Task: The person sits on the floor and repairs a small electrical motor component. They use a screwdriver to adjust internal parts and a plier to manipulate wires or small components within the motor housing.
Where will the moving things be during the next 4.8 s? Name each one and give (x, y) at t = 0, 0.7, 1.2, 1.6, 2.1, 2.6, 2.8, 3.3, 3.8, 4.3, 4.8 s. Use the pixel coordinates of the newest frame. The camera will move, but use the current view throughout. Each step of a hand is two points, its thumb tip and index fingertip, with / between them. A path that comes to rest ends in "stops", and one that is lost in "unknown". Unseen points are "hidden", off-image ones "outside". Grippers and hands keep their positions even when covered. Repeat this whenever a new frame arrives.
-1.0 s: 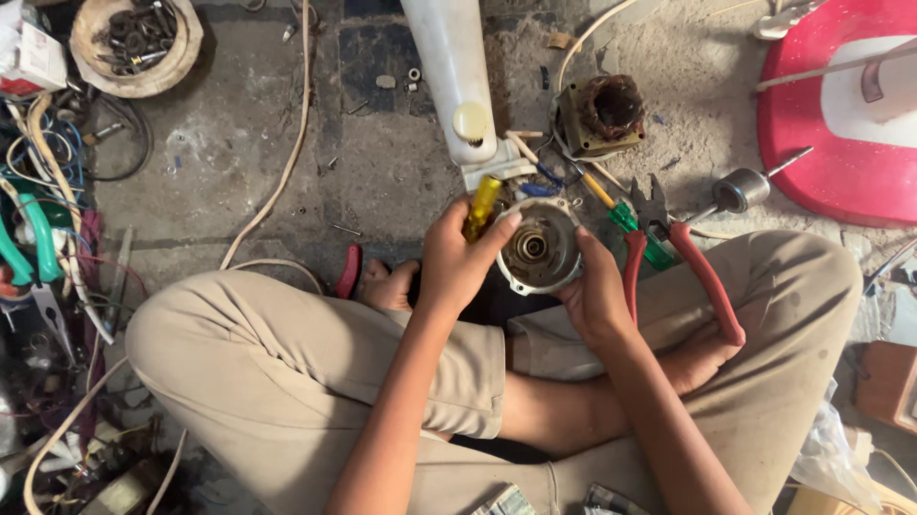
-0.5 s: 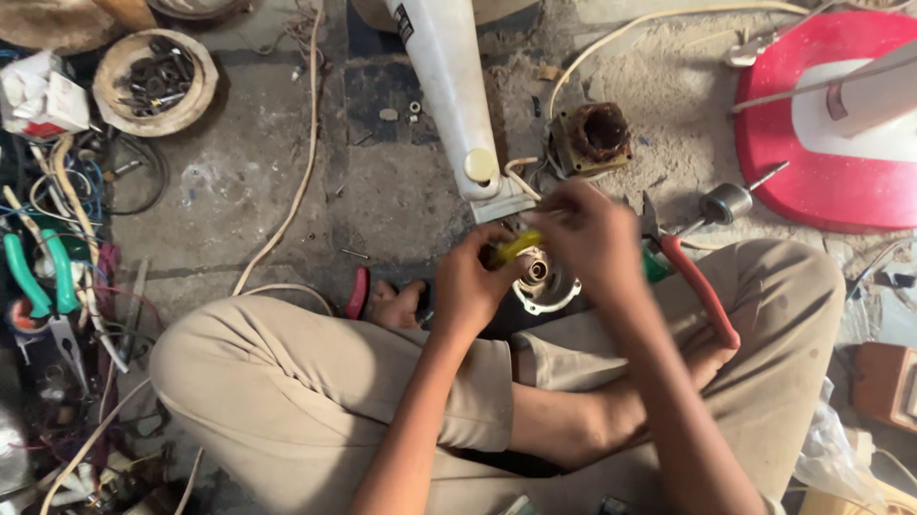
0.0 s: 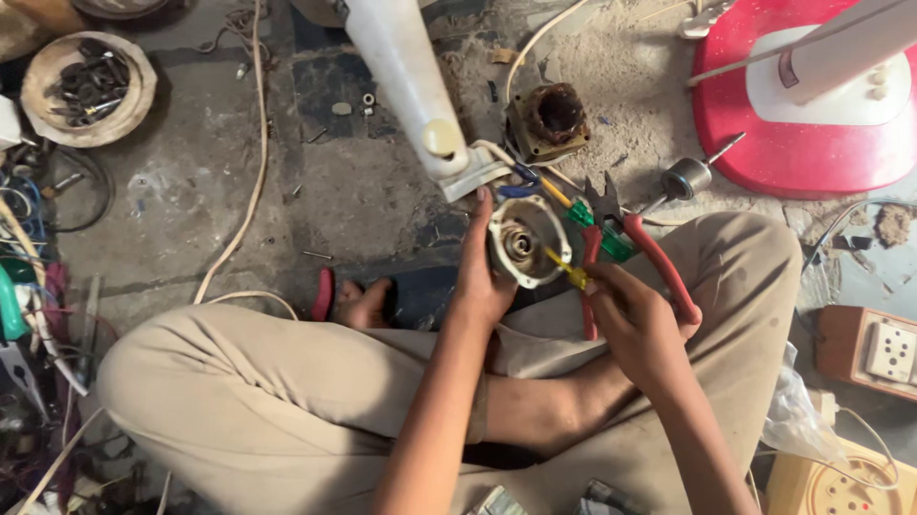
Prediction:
round metal motor end housing: (529, 242) (520, 249) (523, 255) (515, 261) (508, 267) (507, 265) (506, 266) (509, 265) (514, 260) (519, 259) (505, 268)
small yellow screwdriver: (573, 273) (563, 258) (560, 249) (548, 248) (540, 262) (539, 268) (538, 274) (544, 282) (566, 285) (599, 272) (559, 290)
left hand: (481, 193)/(518, 192) (482, 195)/(532, 195) (480, 201)/(524, 200) (478, 211)/(513, 204) (473, 218)/(517, 218) (467, 219)/(518, 223) (466, 217)/(520, 224) (468, 219)/(523, 218) (475, 214)/(532, 215) (468, 231)/(521, 216) (456, 236)/(489, 227)
right hand: (593, 290)/(588, 263) (577, 277)/(555, 243) (559, 267)/(529, 236) (542, 265)/(513, 244) (529, 272)/(509, 254) (528, 277)/(509, 252) (531, 286)/(511, 258) (546, 292)/(533, 252) (572, 311)/(558, 264) (598, 291)/(597, 253) (567, 309)/(543, 266)

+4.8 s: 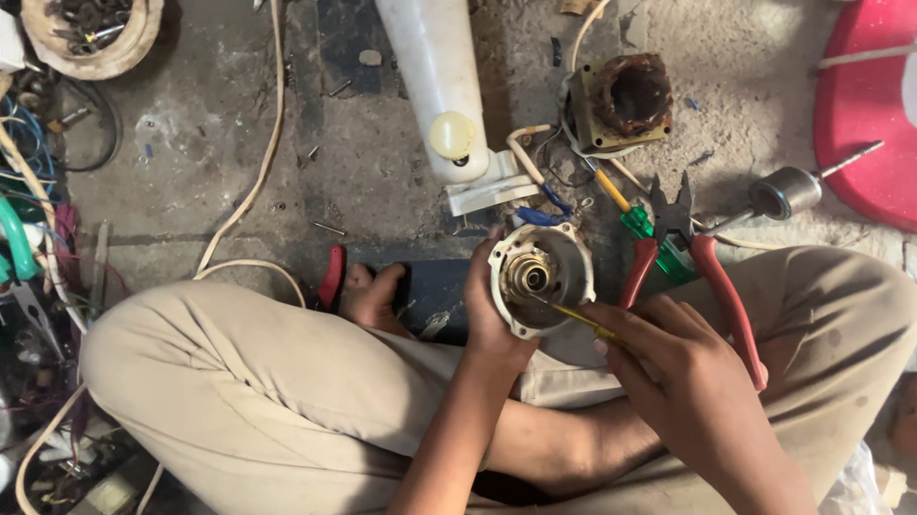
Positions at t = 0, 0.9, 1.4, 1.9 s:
small yellow screwdriver: (602, 330) (565, 329) (553, 327) (555, 327)
right hand: (609, 354)/(587, 300) (558, 353)/(540, 310) (567, 362)/(538, 316) (563, 360)/(549, 320)

